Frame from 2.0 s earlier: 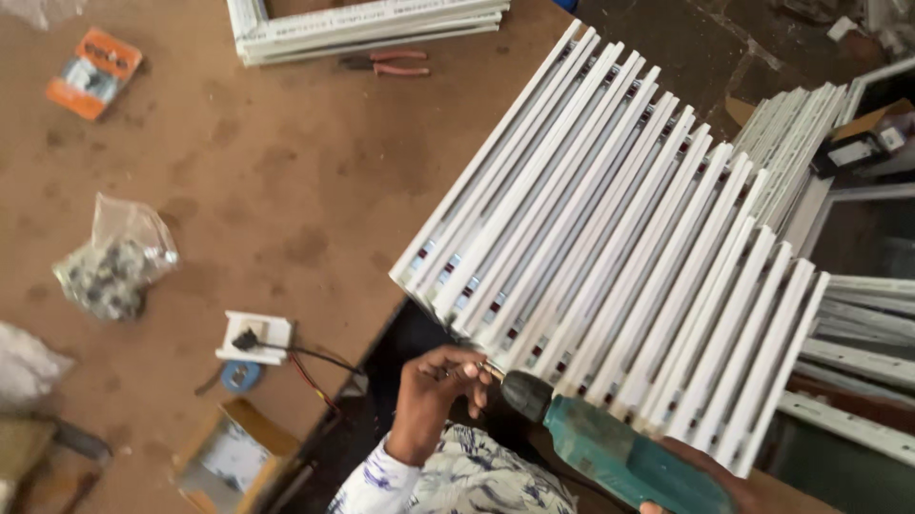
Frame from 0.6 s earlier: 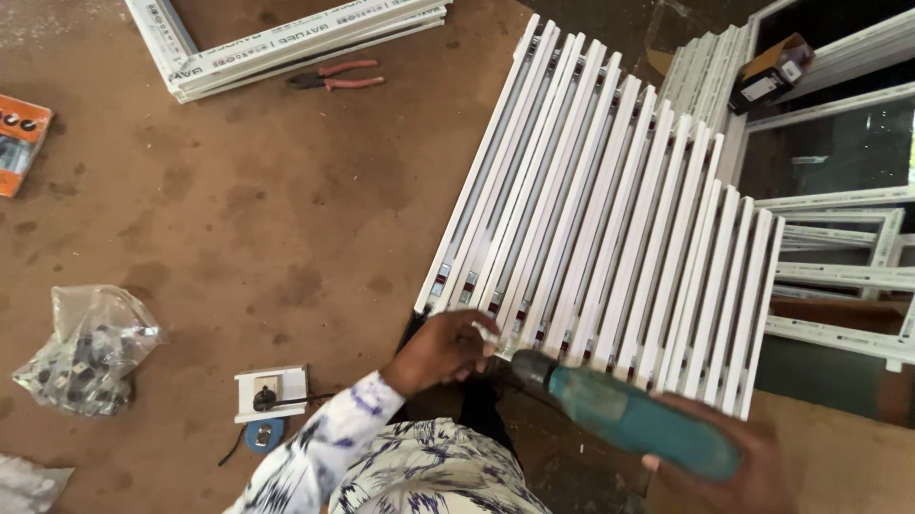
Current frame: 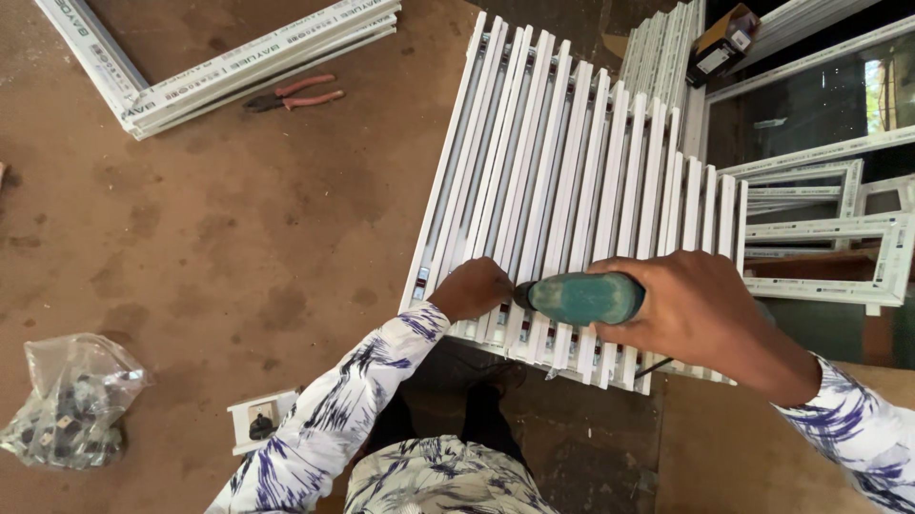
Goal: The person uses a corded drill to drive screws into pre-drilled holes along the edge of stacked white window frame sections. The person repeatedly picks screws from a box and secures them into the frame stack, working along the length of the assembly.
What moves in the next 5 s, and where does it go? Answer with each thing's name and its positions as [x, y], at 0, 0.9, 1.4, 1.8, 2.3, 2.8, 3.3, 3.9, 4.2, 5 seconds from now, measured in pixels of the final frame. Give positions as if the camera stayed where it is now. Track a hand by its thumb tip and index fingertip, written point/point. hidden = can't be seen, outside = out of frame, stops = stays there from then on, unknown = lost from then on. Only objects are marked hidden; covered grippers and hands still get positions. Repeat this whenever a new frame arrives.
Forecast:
teal corded drill: [579, 298] [566, 290] [544, 290] [594, 292] [646, 384] [635, 407] [630, 354] [581, 335] [560, 330] [535, 335]
handful of small screws: hidden hidden hidden hidden [448, 354] [469, 366] hidden hidden hidden hidden
left hand: [507, 293]/[503, 300] [504, 272]/[509, 276] [449, 319]/[461, 287] [433, 336]/[446, 326] [449, 318]/[464, 318] [477, 329]/[486, 342] [512, 309]/[503, 325] [519, 313]/[525, 298] [492, 293]/[497, 301] [432, 338]/[447, 317]
right hand: [594, 339]/[591, 275] [578, 326]/[567, 275] [563, 332]/[551, 274] [633, 326]/[613, 273] [673, 422]/[688, 366] [662, 447]/[672, 390] [649, 395]/[658, 328] [598, 377]/[590, 308] [577, 372]/[563, 303] [549, 382]/[546, 314]

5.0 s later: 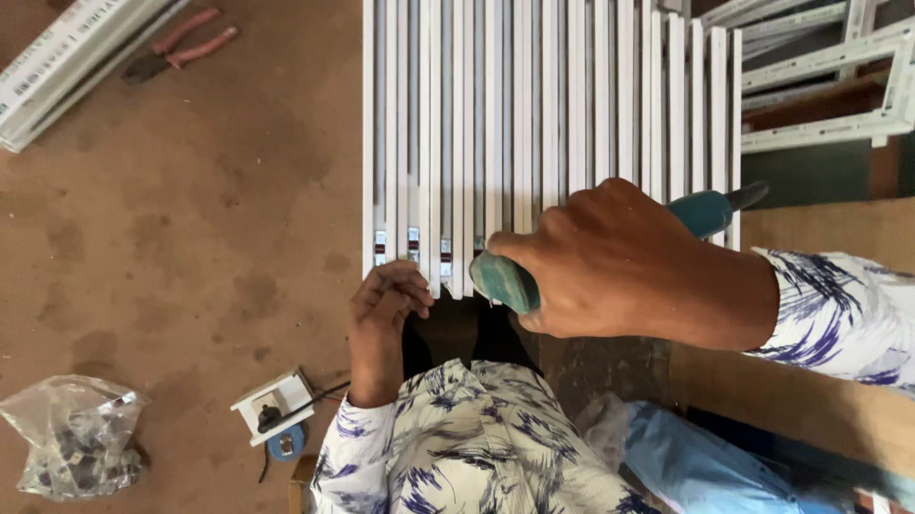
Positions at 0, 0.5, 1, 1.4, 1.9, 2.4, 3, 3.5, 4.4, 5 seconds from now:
teal corded drill: [506, 281] [502, 288] [508, 276] [620, 259] [668, 282] [639, 296] [585, 322] [612, 314] [594, 323] [570, 241]
handful of small screws: hidden hidden hidden [369, 326] hidden hidden [398, 304] hidden hidden hidden
left hand: [403, 299]/[414, 272] [408, 298]/[420, 269] [393, 292]/[399, 266] [348, 290]/[386, 277] unknown
right hand: [529, 331]/[515, 253] [525, 312]/[506, 256] [546, 298]/[499, 247] [664, 316]/[635, 225] [677, 325]/[674, 269] [651, 332]/[658, 265] [605, 357]/[621, 305] [630, 350]/[649, 297] [623, 355]/[631, 298] [597, 276]/[599, 205]

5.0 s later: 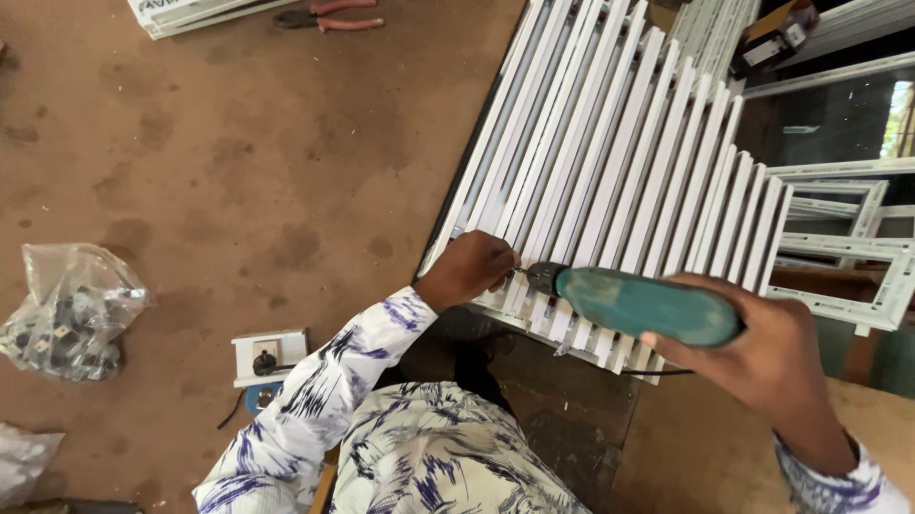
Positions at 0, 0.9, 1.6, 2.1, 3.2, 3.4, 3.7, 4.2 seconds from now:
teal corded drill: [639, 304] [601, 274] [580, 273] [583, 255] [641, 354] [633, 368] stops
left hand: [513, 256]/[496, 283] [513, 252]/[502, 271] [449, 279]/[449, 247] [438, 302]/[440, 265] [471, 292]/[485, 280] [477, 307]/[489, 290] [480, 308]/[495, 290] [483, 309]/[495, 294]
right hand: [655, 341]/[675, 283] [606, 312]/[617, 249] [598, 315]/[591, 248] [602, 295]/[595, 241] [665, 393]/[677, 337] [654, 408]/[671, 352] stops

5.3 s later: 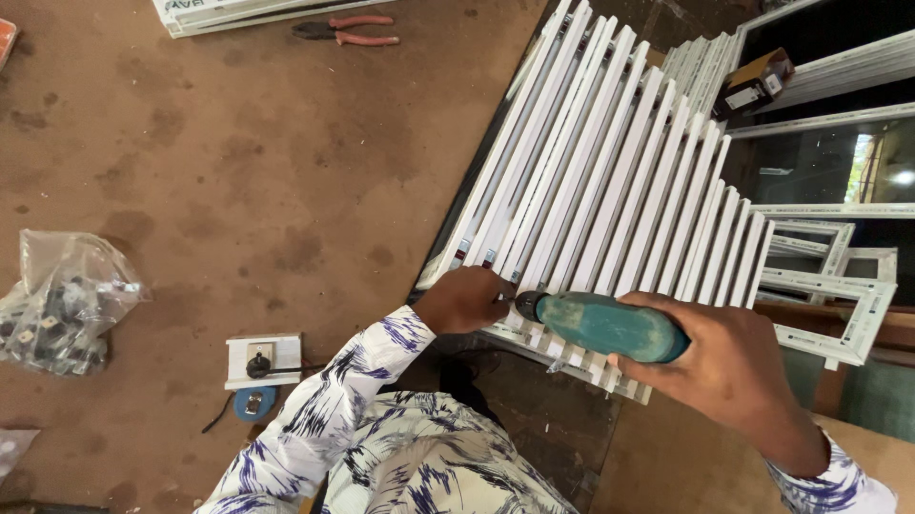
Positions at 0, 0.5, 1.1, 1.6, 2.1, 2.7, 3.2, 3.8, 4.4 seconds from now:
teal corded drill: [603, 326] [582, 333] [565, 318] [569, 313] [571, 302] [570, 300] [612, 316] [645, 375] [645, 314]
left hand: [507, 307]/[511, 300] [447, 259]/[455, 244] [411, 275]/[412, 263] [419, 290]/[424, 284] [434, 295]/[441, 289] [433, 310]/[438, 302] [426, 314]/[433, 306] [462, 307]/[475, 306] [495, 272]/[498, 270]
right hand: [613, 359]/[627, 294] [601, 381]/[583, 309] [588, 362]/[568, 294] [598, 354]/[570, 291] [593, 342]/[576, 285] [589, 341]/[573, 284] [650, 366]/[628, 288] [670, 420]/[678, 356] [671, 361]/[674, 296]

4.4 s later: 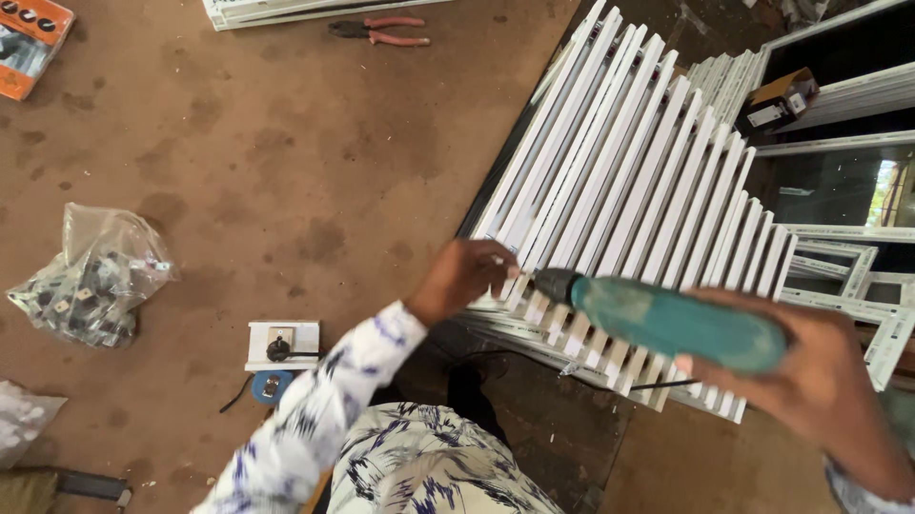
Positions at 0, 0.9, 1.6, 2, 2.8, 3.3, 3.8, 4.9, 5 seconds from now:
teal corded drill: [665, 320] [599, 248] [598, 249] [587, 240] [583, 234] [571, 238] [648, 281] [599, 381] [601, 381]
left hand: [514, 271]/[517, 270] [515, 247]/[509, 250] [515, 247]/[511, 249] [517, 247]/[520, 248] [384, 276]/[389, 264] [412, 286]/[420, 275] [415, 289]/[420, 283] [464, 311]/[478, 302] [466, 313]/[479, 304]
right hand: [689, 367]/[696, 303] [607, 279]/[617, 228] [606, 284]/[611, 230] [597, 270]/[608, 225] [596, 266]/[596, 219] [585, 271]/[578, 226] [668, 329]/[667, 255] [622, 411]/[632, 369] [626, 414]/[636, 371]

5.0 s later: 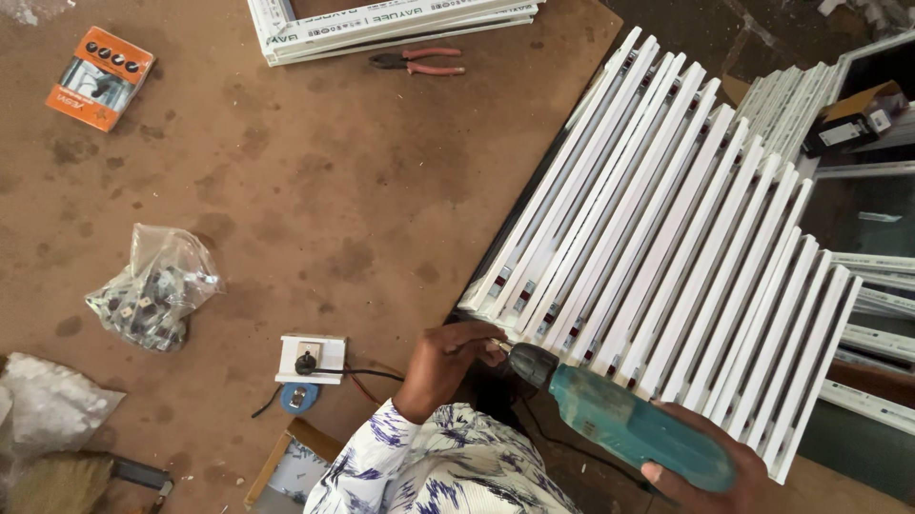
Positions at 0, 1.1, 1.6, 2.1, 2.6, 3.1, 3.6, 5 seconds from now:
teal corded drill: [626, 423] [625, 325] [608, 321] [579, 311] [581, 306] [606, 300] [601, 295] [692, 392]
left hand: [484, 343]/[498, 335] [502, 309]/[529, 307] [503, 308]/[530, 305] [447, 322]/[463, 307] [384, 359]/[395, 346] [324, 437]/[320, 432] [343, 449]/[298, 431] [309, 472]/[310, 458]
right hand: [651, 462]/[666, 415] [638, 364]/[647, 302] [618, 362]/[621, 298] [590, 350]/[587, 298] [598, 344]/[593, 294] [588, 359]/[568, 296] [597, 363]/[582, 304] [717, 428]/[721, 386]

